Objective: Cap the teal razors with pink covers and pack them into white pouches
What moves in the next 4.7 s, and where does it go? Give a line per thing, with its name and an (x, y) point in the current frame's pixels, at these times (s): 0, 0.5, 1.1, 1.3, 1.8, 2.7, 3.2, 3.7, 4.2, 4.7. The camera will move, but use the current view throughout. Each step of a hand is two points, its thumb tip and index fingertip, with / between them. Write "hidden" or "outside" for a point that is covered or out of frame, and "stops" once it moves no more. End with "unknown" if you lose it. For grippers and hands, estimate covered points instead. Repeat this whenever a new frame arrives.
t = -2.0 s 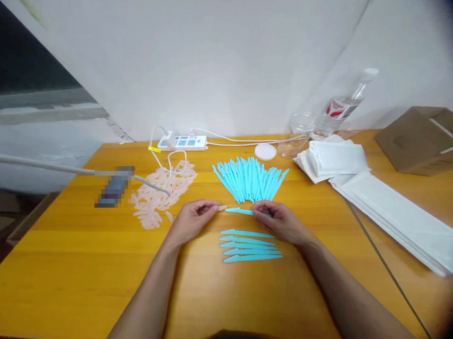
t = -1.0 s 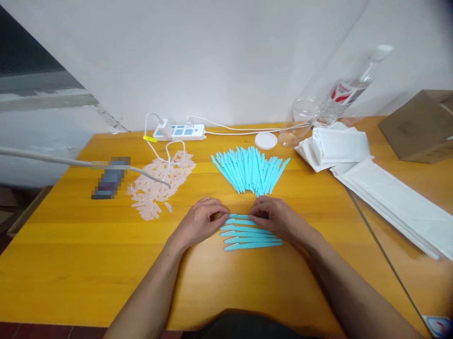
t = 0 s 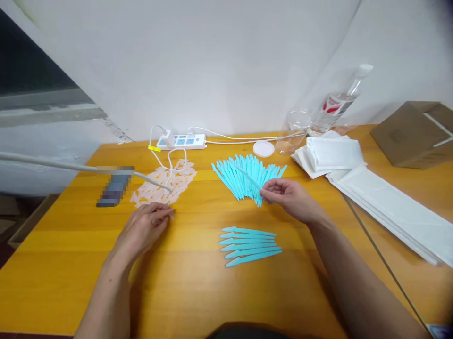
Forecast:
teal razor: (256, 185) (251, 211) (250, 210) (250, 212) (247, 224) stops
teal razor: hidden hidden hidden hidden hidden hidden (267, 172) (250, 212) stops
pink razor cover: (171, 212) (220, 207) (229, 211) (232, 214) (227, 222) stops
pink razor cover: hidden hidden hidden hidden hidden hidden (156, 217) (160, 212) (219, 211) (222, 213)
left hand: (167, 217)/(172, 214) (221, 209)/(222, 208) (224, 214)/(226, 213) (231, 215)/(233, 214) (229, 234)/(234, 221) (196, 212)/(200, 204) (153, 219)/(157, 214) (161, 218)/(164, 215) (220, 215)/(220, 214) (222, 215)/(221, 213)
right hand: (259, 192)/(263, 194) (259, 211)/(259, 214) (260, 208)/(259, 212) (256, 212)/(256, 217) (255, 226)/(255, 229) (252, 178)/(257, 182) (263, 180)/(266, 184) (261, 215)/(267, 221) (262, 212)/(270, 222) (261, 213)/(272, 224)

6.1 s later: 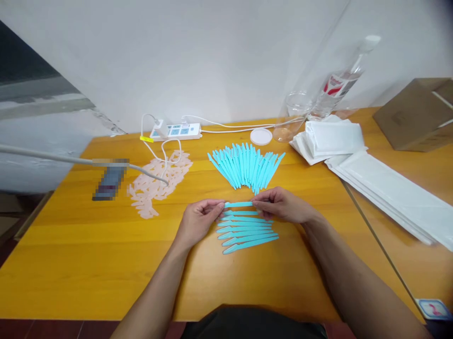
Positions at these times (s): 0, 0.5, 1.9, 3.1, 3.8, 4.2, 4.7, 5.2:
teal razor: hidden hidden (256, 171) (246, 198) (244, 200) (244, 195) (245, 202) (246, 203)
pink razor cover: hidden hidden (150, 205) (224, 196) (228, 202) stops
pink razor cover: hidden hidden (153, 211) (151, 242) stops
left hand: (223, 204)/(224, 203) (225, 215)/(229, 207) (149, 210)/(149, 205) (218, 199)/(219, 197) (226, 202)/(230, 202) (227, 198)/(232, 197) (229, 203)/(234, 202) (223, 215)/(228, 202)
right hand: (253, 203)/(262, 214) (256, 206)/(256, 211) (251, 167)/(254, 169) (256, 199)/(259, 207) (251, 200)/(251, 207) (255, 196)/(253, 197) (257, 202)/(259, 206) (254, 208)/(253, 206)

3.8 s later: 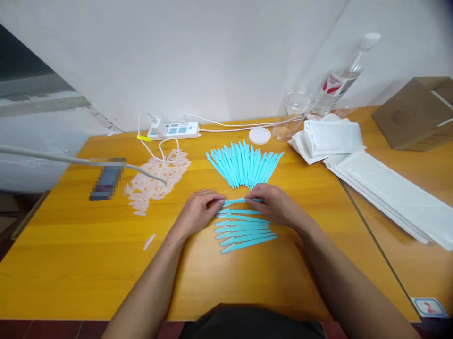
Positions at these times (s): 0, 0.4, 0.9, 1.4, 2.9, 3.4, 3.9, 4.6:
white pouch: (391, 194) (391, 194) (391, 194) (391, 194) (391, 194) (369, 200) (333, 210) (287, 241)
left hand: (224, 202)/(227, 202) (225, 198)/(230, 197) (227, 203)/(232, 202) (221, 215)/(226, 202) (219, 231)/(227, 203) (218, 219)/(224, 201) (216, 209)/(221, 200) (255, 208)/(252, 192)
right hand: (249, 200)/(248, 207) (253, 196)/(251, 197) (255, 202)/(257, 206) (252, 208)/(251, 206) unknown

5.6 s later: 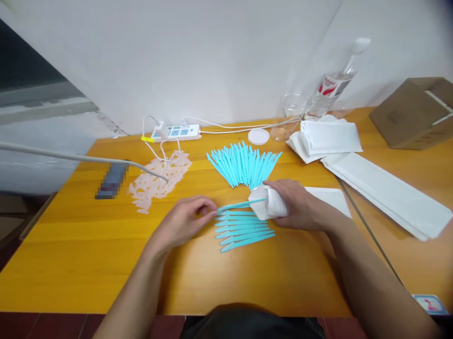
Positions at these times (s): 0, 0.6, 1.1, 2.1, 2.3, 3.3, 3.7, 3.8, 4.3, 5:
teal razor: (242, 218) (242, 218) (242, 218) (242, 218) (242, 218) (230, 208) hidden hidden hidden hidden
teal razor: (241, 213) (241, 213) (238, 210) (232, 203) (234, 207) hidden hidden hidden hidden hidden
white pouch: (301, 203) (303, 205) (301, 208) (302, 206) (298, 208) (298, 204) (287, 205) stops
left hand: (219, 212)/(219, 214) (223, 208)/(224, 209) (246, 211)/(253, 212) (209, 212)/(209, 214) (219, 213)/(221, 214) (209, 214)/(209, 216) (247, 211)/(250, 214) (247, 212)/(252, 213) (209, 225)/(210, 230) (221, 230)/(225, 224)
right hand: (277, 215)/(261, 191) (278, 215)/(264, 193) (272, 218)/(257, 194) (274, 216)/(261, 193) (271, 219)/(256, 195) (273, 216)/(259, 188) (267, 221)/(249, 191) (267, 221)/(248, 190) (271, 220)/(251, 188) (269, 223)/(248, 189)

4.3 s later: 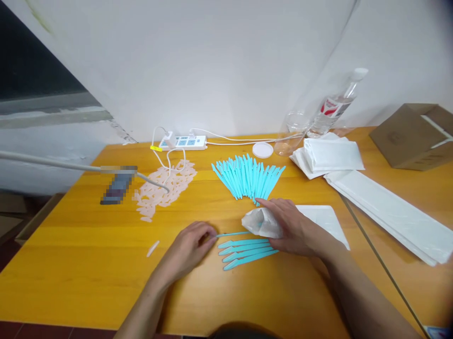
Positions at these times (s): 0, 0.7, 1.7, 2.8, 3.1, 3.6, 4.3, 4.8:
teal razor with cover: (251, 259) (251, 259) (251, 259) (251, 259) (251, 259) (251, 259) (222, 241) (253, 234)
white pouch: (296, 224) (295, 225) (294, 226) (292, 228) (290, 228) (289, 228) (287, 230) (296, 230)
left hand: (213, 237)/(214, 242) (224, 243)/(228, 237) (224, 252)/(228, 244) (225, 261)/(229, 254) (216, 257)/(216, 263) (240, 243)/(244, 242) (207, 247)/(211, 244) (247, 236)/(252, 237)
right hand: (275, 235)/(256, 201) (273, 238)/(253, 202) (270, 241)/(251, 204) (265, 246)/(248, 208) (269, 243)/(248, 206) (267, 246)/(245, 209) (266, 244)/(246, 207) (259, 257)/(249, 202)

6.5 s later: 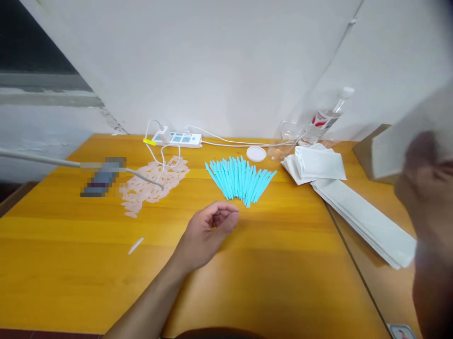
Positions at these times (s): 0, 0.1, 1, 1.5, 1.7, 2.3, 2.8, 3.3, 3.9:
teal razor: hidden hidden (240, 180) (240, 208) (234, 226) (240, 217) (239, 226) (241, 233) (241, 238)
pink razor cover: (135, 246) (135, 246) hidden hidden (206, 210) (214, 212) (224, 223) (222, 232) (222, 237)
left hand: (237, 216)/(238, 214) (227, 219)/(228, 219) (159, 241)/(159, 237) (166, 233)/(167, 229) (201, 209)/(199, 210) (210, 213)/(206, 215) (222, 228)/(224, 228) (225, 236)/(229, 231) (224, 237)/(226, 235)

